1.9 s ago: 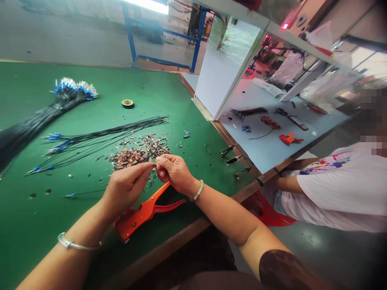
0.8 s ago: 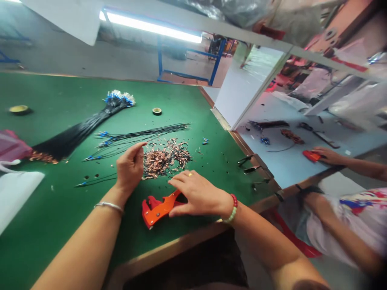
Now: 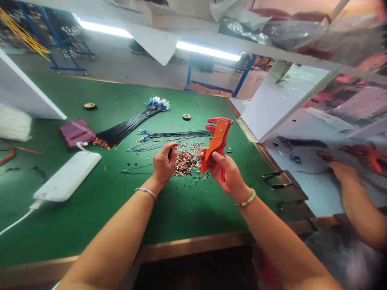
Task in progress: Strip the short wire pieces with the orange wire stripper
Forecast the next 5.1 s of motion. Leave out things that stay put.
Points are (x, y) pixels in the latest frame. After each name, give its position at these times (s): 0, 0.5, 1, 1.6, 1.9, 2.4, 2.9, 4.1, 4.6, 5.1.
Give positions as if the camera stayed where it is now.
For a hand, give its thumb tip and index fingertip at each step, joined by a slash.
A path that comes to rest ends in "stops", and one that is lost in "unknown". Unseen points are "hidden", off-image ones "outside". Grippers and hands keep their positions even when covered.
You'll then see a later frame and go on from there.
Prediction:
orange wire stripper: (218, 142) (213, 150) (205, 153) (206, 153) (207, 153) (204, 152) (215, 153) (210, 160) stops
black wire with blue connector: (147, 166) (156, 165) (156, 170) (154, 170) (154, 169) (155, 170) (152, 170) (158, 164) stops
left hand: (177, 148)/(179, 146) (188, 153)/(189, 151) (192, 156)/(194, 153) (198, 158)/(198, 157) (197, 159)/(198, 157) (196, 157)/(196, 156) (185, 148)/(189, 145) (192, 154)/(192, 157) (193, 154)/(192, 157) (186, 148)/(188, 152)
right hand: (215, 154)/(205, 153) (212, 156)/(199, 157) (206, 163)/(195, 160) (205, 164)/(195, 160) (203, 165)/(196, 166) (202, 162)/(200, 170) (211, 163)/(204, 157) (204, 170)/(199, 174) (203, 170)/(201, 175) (200, 165)/(200, 166)

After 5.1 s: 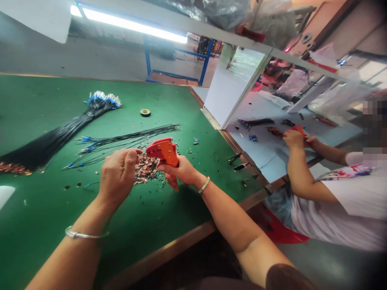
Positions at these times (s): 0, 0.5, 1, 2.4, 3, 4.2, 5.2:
orange wire stripper: (169, 156) (168, 156) (172, 156) (171, 156) (170, 157) (162, 207) (158, 208)
black wire with blue connector: (97, 183) (95, 184) (127, 161) (128, 158) (96, 177) (103, 195) hidden
left hand: (134, 152)/(142, 155) (142, 156)/(143, 159) (140, 156)/(141, 157) (136, 155)/(141, 150) (140, 157)/(142, 158) (155, 170)/(159, 168) unknown
right hand: (157, 168)/(160, 168) (157, 168)/(163, 172) (167, 170)/(162, 169) (161, 166)/(159, 169) (161, 169)/(160, 168) (171, 153)/(173, 166) (163, 211)/(166, 189)

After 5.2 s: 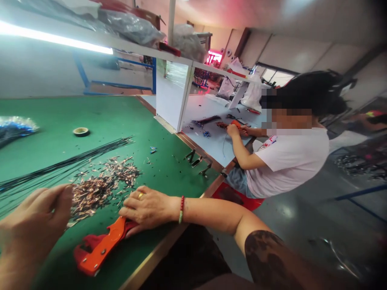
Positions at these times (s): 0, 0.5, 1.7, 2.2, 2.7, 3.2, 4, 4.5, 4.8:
orange wire stripper: (114, 235) (113, 167) (113, 180) (112, 180) (111, 174) (110, 175) (115, 191) (116, 224) (116, 224)
black wire with blue connector: hidden hidden (67, 192) (72, 188) outside outside outside (27, 214) (35, 212)
right hand: (122, 236)/(123, 210) (109, 192)/(102, 181) (113, 197)/(108, 199) (107, 198)/(119, 202) (102, 192)/(121, 195) (103, 192)/(111, 195) (118, 205)/(113, 196) (107, 190)/(114, 180) (111, 189)/(115, 191)

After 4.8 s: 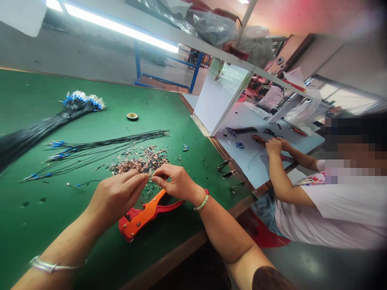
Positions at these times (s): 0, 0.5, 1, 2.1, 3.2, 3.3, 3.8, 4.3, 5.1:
orange wire stripper: (148, 213) (148, 213) (148, 213) (148, 213) (148, 213) (147, 214) (148, 209) (160, 161) (147, 171)
black wire with blue connector: (97, 181) (94, 188) (92, 194) (88, 191) (71, 184) (69, 185) (60, 189) (59, 192) (68, 195)
left hand: (146, 182)/(148, 180) (148, 187)/(153, 183) (149, 189)/(157, 192) (147, 186)/(148, 190) (136, 176)/(137, 175) (134, 174)/(133, 175) (121, 168)/(121, 163) (114, 166)/(118, 162) (123, 166)/(122, 168)
right hand: (151, 179)/(152, 181) (153, 185)/(157, 187) (157, 187)/(161, 190) (150, 183)/(154, 188) (150, 193)/(157, 182) (154, 209)/(158, 189) (159, 212)/(161, 198) (159, 182)/(150, 177) (145, 197)/(142, 183)

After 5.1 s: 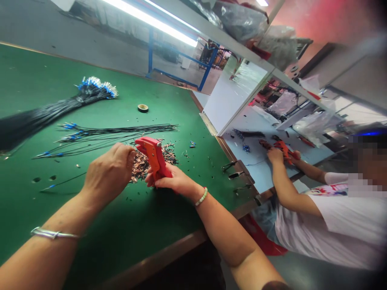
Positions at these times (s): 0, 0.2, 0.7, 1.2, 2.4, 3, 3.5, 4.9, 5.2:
orange wire stripper: (157, 161) (156, 162) (165, 155) (163, 156) (162, 155) (164, 159) stops
black wire with blue connector: (80, 175) (79, 173) (83, 177) (89, 176) (93, 177) (76, 185) (73, 177) (75, 187) (74, 185)
left hand: (133, 153)/(132, 156) (135, 155)/(135, 156) (141, 157)/(142, 155) (149, 163)/(151, 161) (151, 163)/(151, 165) (133, 150)/(138, 150) (135, 154)/(141, 153) (134, 152)/(139, 146) (137, 153)/(140, 156)
right hand: (152, 187)/(150, 173) (154, 187)/(150, 172) (158, 178)/(154, 166) (155, 181)/(152, 168) (154, 169)/(159, 173) (162, 178)/(151, 171) (166, 176)/(154, 172) (162, 170)/(164, 177) (163, 170)/(158, 176)

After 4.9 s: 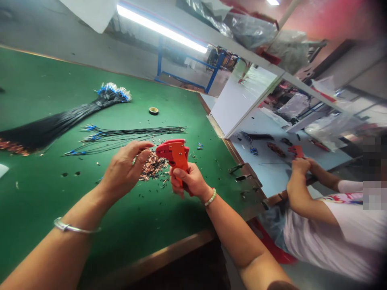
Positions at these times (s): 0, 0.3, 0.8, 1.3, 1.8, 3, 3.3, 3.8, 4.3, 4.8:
black wire with blue connector: (100, 182) (100, 180) (133, 160) (106, 157) (107, 157) (108, 158) (106, 155) (109, 158) (108, 160) (103, 146)
left hand: (148, 152)/(152, 147) (151, 154)/(154, 157) (148, 153)/(152, 151) (153, 157)/(157, 154) (152, 158)/(158, 154) (151, 158)/(156, 155) (148, 156)/(153, 153) (152, 159)/(156, 157) (153, 159)/(156, 158) (146, 155)/(152, 146)
right hand: (174, 170)/(174, 177) (175, 170)/(169, 176) (179, 174)/(166, 167) (178, 172)/(165, 171) (178, 167)/(167, 171) (174, 167)/(173, 168) (181, 168)/(170, 164) (178, 176)/(166, 171) (177, 175)/(167, 174) (174, 172)/(169, 169)

